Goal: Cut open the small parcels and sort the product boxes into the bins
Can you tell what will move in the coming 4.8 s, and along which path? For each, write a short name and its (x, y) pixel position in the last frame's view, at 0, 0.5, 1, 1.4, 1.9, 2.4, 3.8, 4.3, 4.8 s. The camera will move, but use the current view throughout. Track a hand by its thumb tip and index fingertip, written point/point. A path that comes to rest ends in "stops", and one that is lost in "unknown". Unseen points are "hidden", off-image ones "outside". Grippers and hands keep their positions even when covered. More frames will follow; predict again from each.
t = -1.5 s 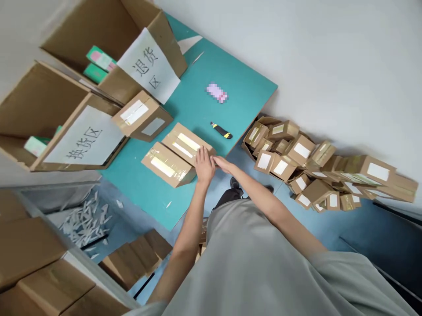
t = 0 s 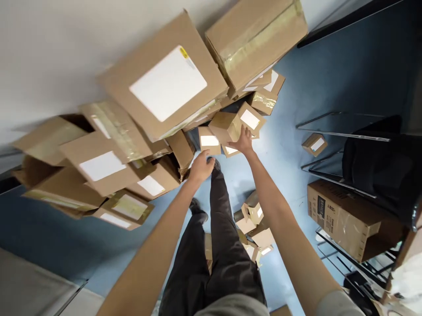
taped cardboard parcel with a side label: (226, 127) (224, 130) (212, 194) outside outside outside outside outside outside
left hand: (213, 158)/(211, 151) (218, 163)/(217, 160) unknown
right hand: (224, 141)/(241, 123) (220, 137)/(230, 119) (216, 221)/(218, 193) outside unknown

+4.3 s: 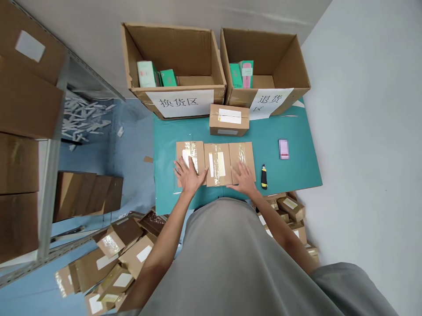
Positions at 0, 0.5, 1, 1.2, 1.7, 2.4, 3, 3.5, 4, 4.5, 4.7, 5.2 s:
taped cardboard parcel with two narrow labels: (218, 164) (218, 164) (218, 164) (218, 164) (218, 164) (218, 164) (218, 164) (218, 164) (219, 168) (214, 141) (215, 141) (215, 126)
taped cardboard parcel with a side label: (242, 162) (242, 162) (242, 162) (242, 162) (242, 162) (242, 162) (242, 162) (242, 162) (242, 164) (236, 139) (237, 138) (237, 125)
taped cardboard parcel with one top label: (190, 162) (190, 162) (190, 162) (190, 162) (190, 162) (190, 162) (190, 162) (190, 162) (188, 158) (185, 128) (186, 128) (189, 127)
long cardboard parcel with white labels: (229, 120) (229, 120) (229, 120) (229, 120) (229, 120) (227, 120) (228, 116) (225, 154) (223, 148) (219, 115) (219, 115) (226, 143)
left hand: (207, 168)/(188, 156) (208, 162)/(189, 155) (206, 163)/(189, 155) (206, 163)/(189, 155) (205, 164)/(189, 156) (218, 124)/(212, 120) (211, 142)/(197, 126) (186, 173)/(179, 167) (190, 171)/(179, 164) (184, 139)/(175, 133) (186, 136)/(175, 126) (205, 158)/(195, 147)
right hand: (227, 183)/(231, 166) (227, 182)/(224, 167) (226, 182)/(224, 166) (226, 181)/(224, 166) (226, 181)/(224, 166) (240, 123)/(242, 121) (259, 137)/(259, 125) (261, 165)/(258, 159) (246, 165)/(249, 156) (240, 134)/(242, 132) (243, 131)/(247, 125) (247, 156)/(248, 143)

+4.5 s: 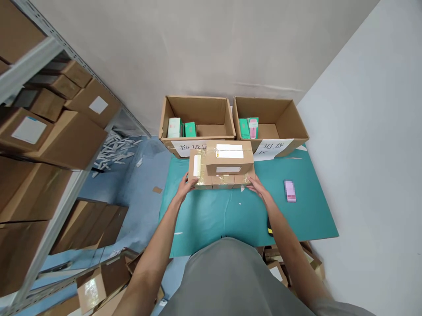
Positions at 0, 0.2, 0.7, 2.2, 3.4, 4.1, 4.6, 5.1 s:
taped cardboard parcel with two narrow labels: (223, 181) (224, 181) (225, 170) stops
taped cardboard parcel with a side label: (244, 180) (245, 179) (246, 170) stops
long cardboard parcel with white labels: (229, 158) (230, 158) (234, 186) (225, 227) (225, 222) (225, 216) (223, 218) (223, 220)
left hand: (197, 179)/(189, 172) (198, 177)/(190, 167) (214, 202)/(206, 189) (201, 231)/(202, 226) (208, 233)/(207, 230) (205, 233)/(203, 229) (201, 224)/(201, 222) (203, 236)/(204, 230)
right hand: (248, 176)/(250, 172) (250, 173)/(254, 167) (254, 200)/(256, 185) (249, 228)/(248, 216) (244, 224)/(241, 220) (245, 226)/(245, 222) (244, 217)/(243, 217) (239, 229)/(239, 224)

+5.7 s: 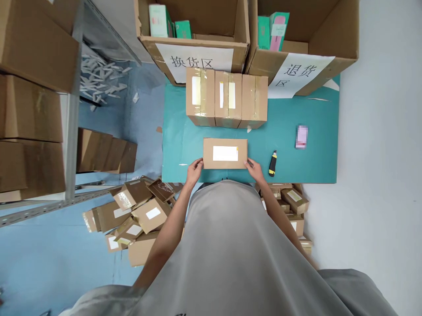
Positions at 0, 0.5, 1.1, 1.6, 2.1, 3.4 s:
long cardboard parcel with white labels: (225, 154) (246, 151) (234, 151) (212, 151) (202, 152) (223, 160)
left hand: (203, 160)/(205, 160) (249, 173)/(250, 164) (225, 166)/(222, 156) (191, 158)/(194, 160) (190, 158)/(191, 161) (204, 159)/(200, 156)
right hand: (243, 160)/(241, 158) (262, 158)/(256, 159) (256, 159)/(254, 158) (217, 170)/(218, 158) (191, 180)/(189, 166) (246, 160)/(244, 159)

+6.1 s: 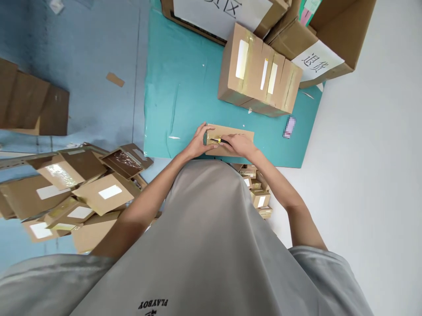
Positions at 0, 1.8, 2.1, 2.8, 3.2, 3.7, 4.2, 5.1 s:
long cardboard parcel with white labels: (229, 141) (229, 140) (219, 141) (241, 140) (244, 139) stops
black and yellow utility knife: (223, 141) (284, 143) (274, 143) (273, 142) (262, 144) (239, 148) (238, 149) (238, 157)
left hand: (220, 147)/(214, 129) (219, 142)/(210, 127) (203, 140)/(192, 125) (223, 135)/(220, 123) (233, 133)/(229, 128) stops
right hand: (219, 143)/(220, 142) (273, 144)/(272, 145) (260, 139)/(262, 146) (260, 136)/(259, 141) (255, 149)/(256, 136) (236, 153)/(236, 141) (235, 154)/(235, 141) (239, 169)/(236, 156)

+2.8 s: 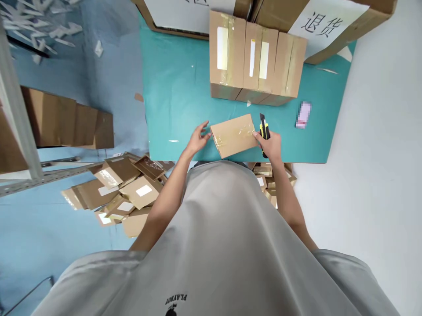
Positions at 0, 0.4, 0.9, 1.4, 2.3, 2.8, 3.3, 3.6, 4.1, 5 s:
long cardboard parcel with white labels: (234, 136) (231, 135) (235, 134) (235, 134) (235, 135) (235, 134) (233, 134) (233, 133) (232, 134) (209, 137)
black and yellow utility knife: (264, 134) (245, 140) (222, 148) (220, 148) (222, 157) (261, 144) (255, 145) (255, 143) (254, 144) (240, 140)
left hand: (214, 133)/(212, 121) (219, 130)/(217, 125) (219, 130)/(218, 126) (220, 130)/(217, 125) (219, 130)/(216, 126) (222, 121)/(219, 117) (250, 137)/(251, 138) (251, 138)/(251, 138) (250, 138)/(250, 139) (201, 141)/(198, 128)
right hand: (252, 129)/(255, 135) (242, 145)/(246, 130) (222, 152)/(224, 138) (220, 152)/(223, 138) (228, 168)/(227, 155) (259, 144)/(259, 140) (255, 147)/(255, 139) (255, 146)/(256, 137) (256, 150)/(256, 144) (239, 131)/(236, 137)

